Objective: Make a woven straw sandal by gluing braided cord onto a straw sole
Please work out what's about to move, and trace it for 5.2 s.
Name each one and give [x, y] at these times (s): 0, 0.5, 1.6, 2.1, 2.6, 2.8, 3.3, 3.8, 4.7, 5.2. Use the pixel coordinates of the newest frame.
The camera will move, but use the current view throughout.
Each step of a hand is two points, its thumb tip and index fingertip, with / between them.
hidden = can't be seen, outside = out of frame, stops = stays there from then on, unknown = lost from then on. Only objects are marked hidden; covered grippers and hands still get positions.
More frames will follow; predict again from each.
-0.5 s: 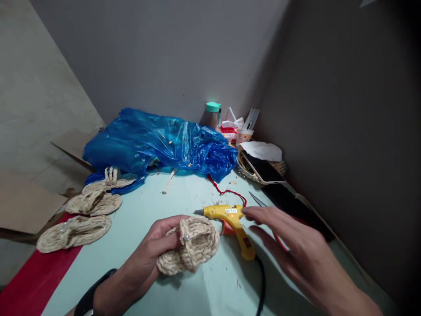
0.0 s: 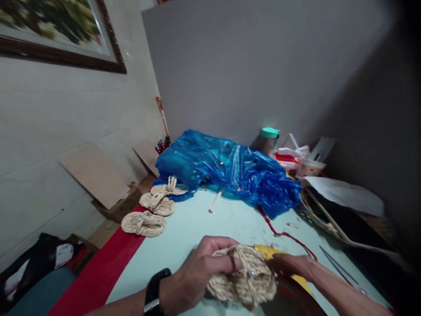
woven straw sandal with pearl bead: [242, 276] [239, 280] [246, 281] [256, 292] [251, 286] [256, 294] [261, 294] [249, 280] [256, 291] [255, 297]
red-handled scissors: [364, 292] [364, 292] [364, 292] [364, 292] [364, 292] [364, 292] [364, 292] [372, 301] outside outside
left hand: [238, 263]/[235, 247] [243, 265]/[237, 250] [248, 266]/[253, 254] [257, 279]/[261, 263] [254, 272]/[259, 256] [261, 280]/[262, 264] [261, 280]/[259, 260] [252, 266]/[255, 249] [257, 272]/[249, 253] [254, 277]/[247, 256]

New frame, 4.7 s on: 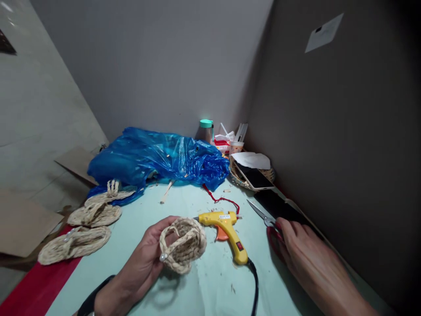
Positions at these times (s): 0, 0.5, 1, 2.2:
woven straw sandal with pearl bead: [184, 244] [182, 248] [180, 260] [184, 257]
red-handled scissors: [273, 226] [259, 241] [229, 274] [238, 276]
left hand: [182, 229]/[182, 220] [179, 234]/[179, 222] [186, 251]/[185, 231] [189, 244]/[187, 232]

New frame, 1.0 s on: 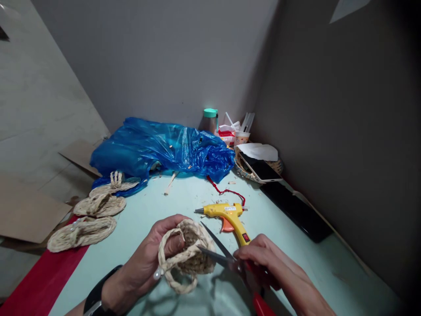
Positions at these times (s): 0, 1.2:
red-handled scissors: [241, 269] [253, 271]
right hand: outside/[237, 263] [247, 287]/[243, 262]

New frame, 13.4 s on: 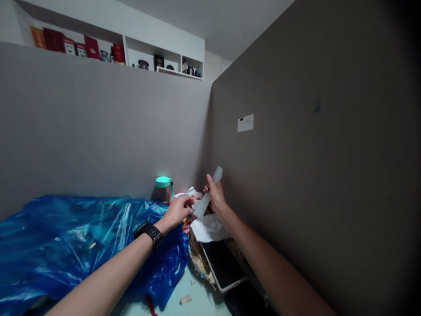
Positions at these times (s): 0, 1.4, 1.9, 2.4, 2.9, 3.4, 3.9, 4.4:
slim metal utility knife: hidden hidden [195, 202] [194, 196] [196, 191] [152, 284] hidden hidden
left hand: [197, 204]/[196, 200] [200, 207]/[198, 201] [200, 202]/[198, 197] [197, 190]/[196, 189] [188, 190]/[192, 183] [124, 284]/[131, 258] unknown

